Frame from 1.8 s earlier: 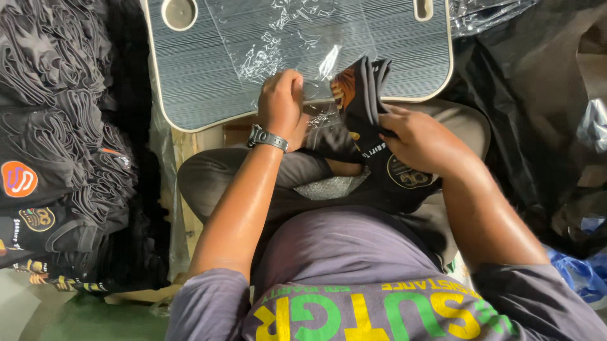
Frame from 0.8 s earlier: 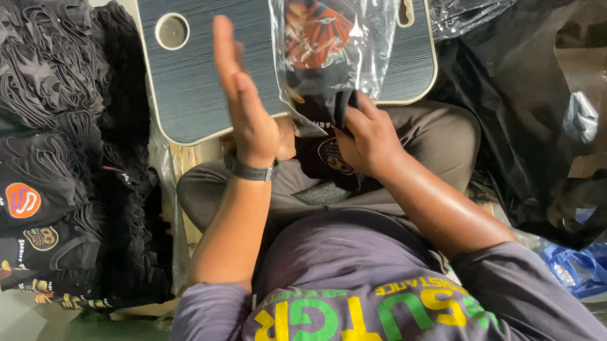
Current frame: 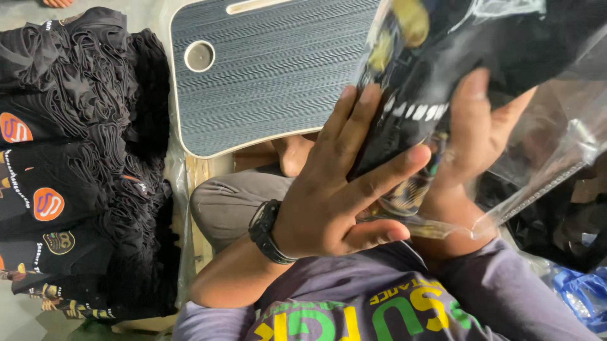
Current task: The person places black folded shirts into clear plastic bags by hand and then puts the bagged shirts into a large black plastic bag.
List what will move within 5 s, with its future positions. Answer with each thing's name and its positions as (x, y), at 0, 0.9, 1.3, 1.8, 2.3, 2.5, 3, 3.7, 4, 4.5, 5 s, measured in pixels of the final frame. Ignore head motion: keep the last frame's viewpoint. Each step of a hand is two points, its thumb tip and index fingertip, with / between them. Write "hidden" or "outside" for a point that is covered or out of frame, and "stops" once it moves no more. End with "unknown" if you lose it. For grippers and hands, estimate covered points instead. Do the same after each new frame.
folded black printed shirt: (436, 81) (337, 77) (317, 83) (308, 91) (299, 91) (294, 93) (300, 98) (324, 87) (320, 68) (321, 70) (311, 70)
clear plastic bag: (474, 95) (364, 74) (338, 80) (331, 83) (322, 84) (320, 84) (320, 88) (326, 82) (325, 71) (322, 71) (315, 70)
left hand: (401, 246)/(419, 160) (346, 172)/(361, 163) (292, 136)/(316, 131) (277, 109)/(286, 108) (271, 80)/(286, 80) (276, 78)/(287, 94) (288, 91)/(282, 102) (282, 87)/(278, 100) (276, 61)/(262, 47) (309, 150)/(286, 125) (289, 153)/(274, 124)
right hand: (472, 85)/(535, 64) (324, 51)/(326, 41) (329, 90)/(298, 66) (299, 93)/(293, 76) (302, 99)/(301, 85) (296, 103)/(302, 100) (297, 105)/(285, 103) (368, 95)/(357, 55) (339, 90)/(334, 54) (324, 141)/(332, 109) (324, 145)/(312, 115)

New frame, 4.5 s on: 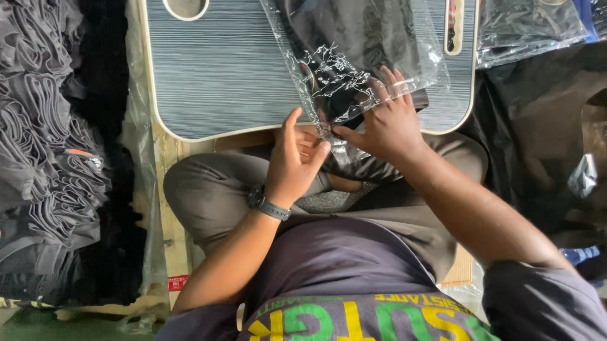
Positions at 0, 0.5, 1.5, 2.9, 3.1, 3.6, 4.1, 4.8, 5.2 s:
folded black printed shirt: (351, 47) (342, 47) (350, 42) (351, 35) (341, 24) (344, 28) (334, 31) (326, 27) (340, 24)
clear plastic bag: (356, 52) (345, 47) (351, 44) (353, 37) (342, 26) (344, 28) (332, 31) (320, 26) (339, 24)
left hand: (328, 149)/(300, 112) (294, 144)/(280, 106) (379, 120)/(390, 101) (372, 121)/(403, 85) (362, 103)/(375, 93) (335, 117)/(343, 101) (344, 105)/(351, 90) (326, 136)/(344, 95) (300, 101)/(318, 72)
right hand: (339, 136)/(355, 99) (341, 141)/(334, 105) (404, 137)/(415, 116) (345, 113)/(352, 69) (293, 72)/(326, 31) (293, 78)/(302, 68) (311, 75)/(302, 63) (314, 12)/outside (329, 117)/(339, 63)

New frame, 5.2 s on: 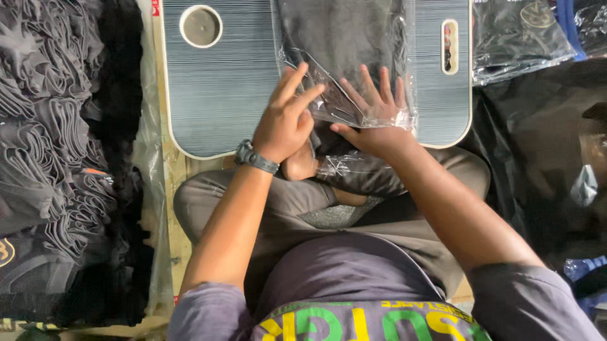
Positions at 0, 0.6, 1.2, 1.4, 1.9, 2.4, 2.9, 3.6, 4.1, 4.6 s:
folded black printed shirt: (343, 52) (347, 52) (345, 50) (345, 50) (345, 50) (345, 57) (344, 54) (347, 62) (371, 67) hidden
clear plastic bag: (343, 52) (348, 54) (344, 56) (345, 50) (347, 49) (346, 58) (345, 55) (349, 62) (375, 68) hidden
left hand: (308, 121)/(325, 95) (302, 149)/(297, 117) (290, 144)/(284, 118) (279, 142)/(282, 113) (286, 156)/(291, 127) (293, 154)/(289, 155) (289, 129)/(279, 132) (278, 122)/(266, 108) (278, 114)/(274, 102) (286, 124)/(273, 111)
right hand: (335, 136)/(343, 87) (319, 135)/(327, 91) (311, 152)/(297, 117) (304, 160)/(299, 118) (359, 184)/(362, 151) (409, 144)/(408, 138) (404, 127)/(413, 121) (337, 153)/(345, 121) (404, 128)/(399, 105) unknown

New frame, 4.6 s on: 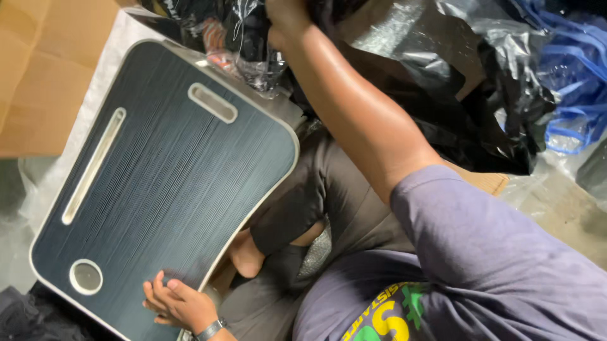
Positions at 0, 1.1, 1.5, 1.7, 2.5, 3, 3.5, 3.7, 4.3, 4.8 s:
clear plastic bag: hidden hidden (406, 62) (229, 185) (127, 252) (132, 259) (134, 250) (132, 255) (149, 246) (141, 253)
left hand: (170, 291)/(164, 281) (180, 279)/(162, 277) (180, 279)/(160, 280) (184, 285)/(165, 287) (191, 270)/(165, 284) (173, 251)/(153, 235) (178, 251)/(150, 235) (177, 251)/(151, 233) (175, 250)/(153, 233) (176, 251)/(148, 233)

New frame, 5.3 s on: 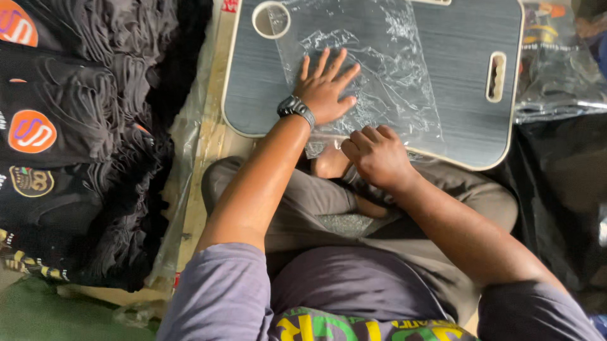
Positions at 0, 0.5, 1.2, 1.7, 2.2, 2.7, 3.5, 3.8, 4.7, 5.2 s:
clear plastic bag: (358, 76) (352, 88) (351, 72) (356, 77) (362, 78) (374, 65) (372, 61) stops
folded black printed shirt: (52, 109) (52, 109) (52, 109) (52, 109) (52, 109) (52, 109) (52, 109) (52, 109) (52, 109) (68, 124)
left hand: (356, 104)/(359, 71) (360, 113)/(359, 73) (360, 144)/(349, 93) (363, 158)/(353, 97) (347, 103)/(344, 73) (353, 97)/(337, 94) (317, 169)/(338, 105) (295, 180)/(284, 128) (248, 175)/(236, 169) (245, 174)/(237, 160)
right hand: (354, 153)/(354, 156) (372, 209)/(371, 191) (421, 154)/(404, 132) (423, 155)/(419, 154) (419, 161)/(427, 151) (417, 161)/(426, 139) (425, 168)/(438, 115) (426, 153)/(433, 107) (46, 138)/(31, 106) (66, 114)/(57, 88)

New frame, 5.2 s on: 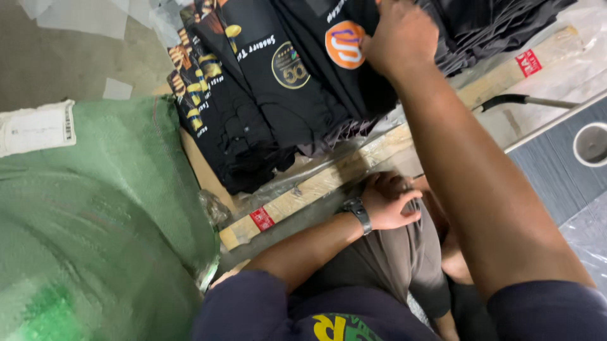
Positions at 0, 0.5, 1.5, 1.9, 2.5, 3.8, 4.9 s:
folded black printed shirt: (346, 43) (352, 82) outside outside outside outside outside
left hand: (417, 219)/(420, 200) (348, 17)/(330, 21) outside outside outside outside outside
right hand: (362, 40)/(381, 13) (381, 117)/(396, 87) outside outside outside outside outside

